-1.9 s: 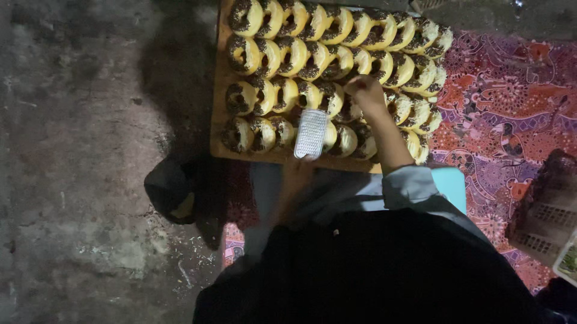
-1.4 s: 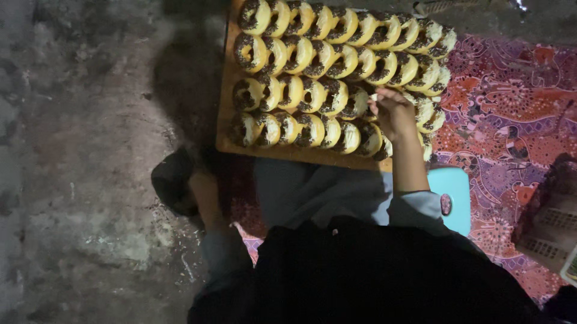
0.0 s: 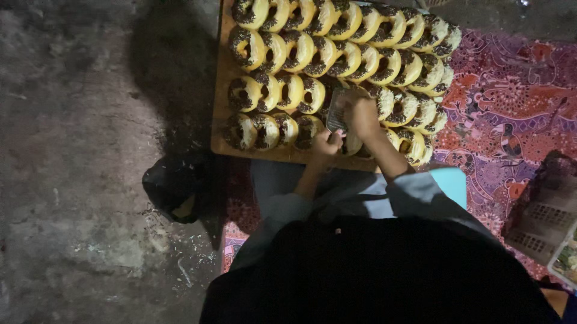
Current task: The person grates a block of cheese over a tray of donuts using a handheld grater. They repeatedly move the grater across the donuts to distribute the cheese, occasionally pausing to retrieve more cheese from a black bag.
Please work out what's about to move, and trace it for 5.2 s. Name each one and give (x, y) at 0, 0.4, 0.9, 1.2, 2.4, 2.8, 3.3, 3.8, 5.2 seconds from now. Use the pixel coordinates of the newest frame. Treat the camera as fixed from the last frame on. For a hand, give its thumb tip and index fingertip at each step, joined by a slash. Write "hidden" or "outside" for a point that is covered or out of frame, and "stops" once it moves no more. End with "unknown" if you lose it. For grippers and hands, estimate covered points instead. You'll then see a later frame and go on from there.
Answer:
metal handheld grater: (336, 114) (335, 113) (336, 111) (364, 115) (311, 112) (313, 110) (298, 115) (146, 144) hidden
small piece of cheese: (346, 94) (354, 96) (365, 99) (371, 100) hidden (314, 107) hidden hidden hidden
left hand: (340, 133)/(343, 134) (339, 133)/(341, 137) (343, 128)/(345, 132) (372, 140)/(366, 144) (316, 129)/(318, 130) (316, 130)/(317, 137) (294, 146)/(295, 146) (163, 163)/(176, 173) (174, 219)/(149, 210)
right hand: (347, 95)/(343, 93) (345, 103)/(342, 96) (346, 98)/(341, 93) (374, 103)/(373, 97) (319, 95)/(314, 93) (323, 91)/(315, 95) (339, 78)/(336, 76) (320, 101)/(316, 95) (198, 212)/(190, 214)

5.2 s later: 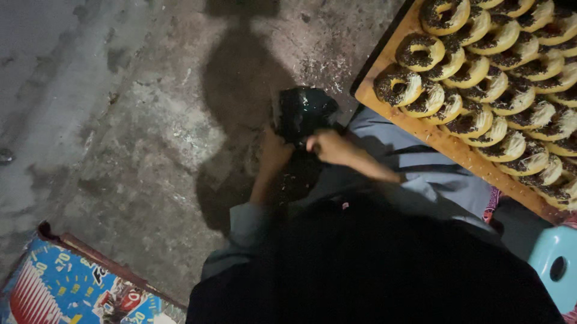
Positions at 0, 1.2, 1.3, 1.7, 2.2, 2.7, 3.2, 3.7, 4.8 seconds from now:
metal handheld grater: hidden (271, 104) (272, 101) (271, 102) (272, 100) (302, 97) (326, 86) (326, 103) (310, 82)
black plastic bag: (305, 114) (305, 109) (306, 107) (306, 111) (311, 106) (325, 115) (334, 118) (332, 123) (324, 138)
block of cheese: hidden hidden hidden hidden (329, 116) (342, 136) (353, 143) (360, 144) (384, 143)
left hand: (294, 141)/(271, 123) (292, 139)/(271, 113) (291, 138)/(271, 112) (287, 143)/(269, 114) (289, 143)/(272, 115) (314, 147)/(293, 107) (315, 119)/(306, 91) (314, 123)/(307, 96) (313, 121)/(322, 125)
right hand: (315, 147)/(306, 146) (314, 131)/(307, 124) (310, 132)/(307, 129) (310, 120)/(317, 113) (335, 118)/(341, 91) (348, 147)/(349, 128) (354, 160)/(355, 137) (360, 158)/(366, 138) (405, 140)/(388, 137)

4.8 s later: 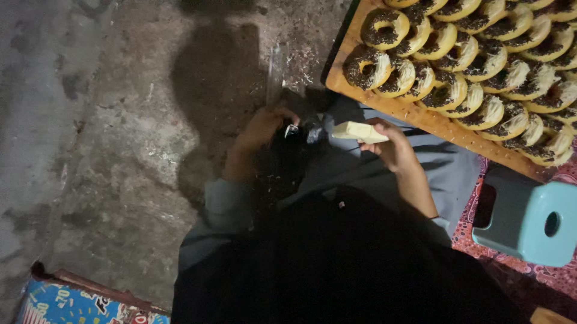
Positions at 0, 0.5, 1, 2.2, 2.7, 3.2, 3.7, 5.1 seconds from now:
metal handheld grater: (275, 79) (285, 47) (300, 44) (290, 43) (282, 40) (254, 28) (447, 73) (463, 61)
black plastic bag: (299, 135) (288, 132) (288, 124) (301, 122) (303, 122) (295, 111) (312, 102) (312, 102)
block of cheese: (359, 132) (346, 133) (348, 138) stops
left hand: (286, 119)/(295, 122) (291, 93)/(298, 100) (299, 89)/(308, 95) (306, 92)/(310, 98) (301, 93)/(307, 94) (286, 85)/(293, 87) (433, 96)/(430, 103) (459, 76)/(456, 83)
right hand: (379, 126)/(363, 125) (349, 141)/(353, 125) (305, 131)/(298, 129) (286, 140)/(284, 135) (288, 140)/(285, 135) (308, 144)/(304, 137) (492, 99)/(495, 93) (484, 54)/(475, 43)

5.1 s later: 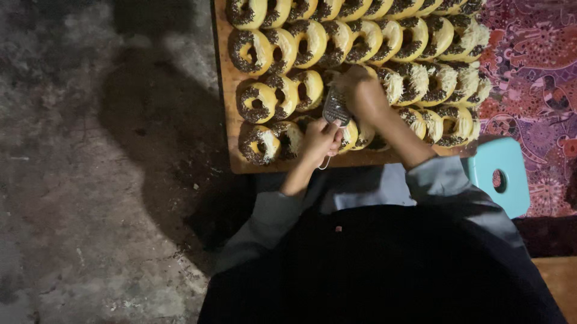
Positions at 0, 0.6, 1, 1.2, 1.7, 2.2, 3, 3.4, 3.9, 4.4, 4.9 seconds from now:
metal handheld grater: (336, 108) (334, 104) (340, 107) (338, 107) (207, 130) (287, 135) (338, 101) (337, 100) (339, 102) (337, 100) (389, 91)
left hand: (340, 123)/(340, 129) (339, 122)/(338, 128) (342, 124)/(341, 131) (342, 123)/(340, 131) (221, 161)/(231, 167) (288, 163)/(292, 167) (345, 124)/(348, 124) (345, 129)/(348, 126) (351, 126)/(351, 128) (350, 128)/(350, 131) (390, 124)/(390, 126)
right hand: (351, 92)/(338, 87) (348, 95)/(341, 92) (352, 84)/(342, 82) (352, 82)/(343, 80) (356, 75)/(354, 71) (347, 150)/(345, 141) (346, 92)/(345, 85) (346, 85)/(343, 78) (351, 83)/(349, 77) (346, 83)/(346, 80) (392, 94)/(393, 90)

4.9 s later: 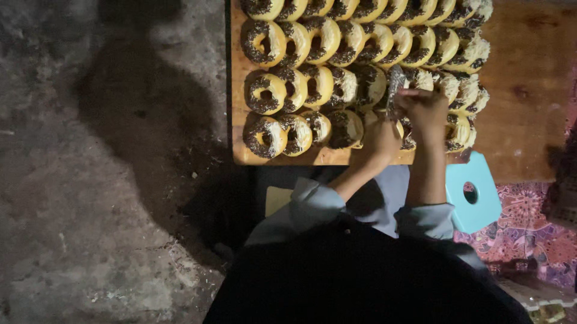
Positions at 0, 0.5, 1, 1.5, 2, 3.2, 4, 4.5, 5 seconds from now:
metal handheld grater: (394, 93) (378, 93) (379, 110) (193, 128) (284, 165) (456, 131) (444, 171) (444, 176) (456, 220)
wooden tray of donuts: (356, 72) (356, 72) (356, 72) (356, 72) (404, 113) (506, 210) (507, 259) (513, 278) (524, 321)
left hand: (393, 125)/(392, 126) (387, 119)/(381, 117) (378, 138)/(374, 137) (221, 136)/(218, 139) (299, 184)/(294, 179) (445, 141)/(441, 147) (432, 186)/(430, 189) (433, 191)/(427, 194) (448, 232)/(439, 234)
right hand: (400, 94)/(401, 91) (394, 72)/(393, 68) (406, 58)/(398, 52) (394, 177)/(397, 171) (408, 182)/(401, 184) (484, 283)/(473, 278) outside/(456, 322) outside outside

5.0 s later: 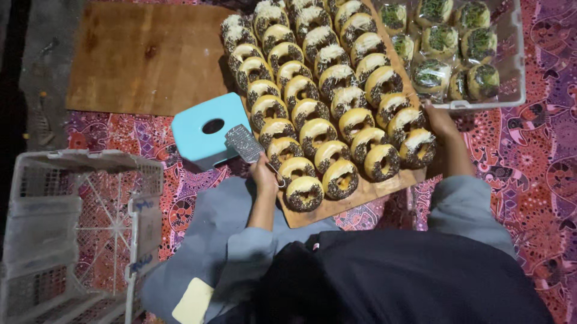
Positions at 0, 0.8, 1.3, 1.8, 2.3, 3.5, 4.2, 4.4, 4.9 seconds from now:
metal handheld grater: (245, 146) (294, 82) (249, 137) (272, 89) (242, 99) outside outside outside outside
wooden tray of donuts: (326, 103) (392, 78) (399, 82) (401, 63) (412, 24) (339, 136) hidden hidden hidden
block of cheese: (193, 302) (193, 302) hidden hidden hidden (225, 273) (225, 306) outside outside
left hand: (259, 152)/(262, 160) (302, 99)/(304, 110) (264, 145)/(268, 152) (285, 103)/(289, 105) (262, 114)/(270, 117) outside outside outside outside
right hand: (424, 99)/(417, 104) (468, 158)/(465, 171) (432, 193)/(424, 197) (384, 178)/(376, 173) (359, 120)/(351, 115) (239, 292)/(206, 278) outside outside outside

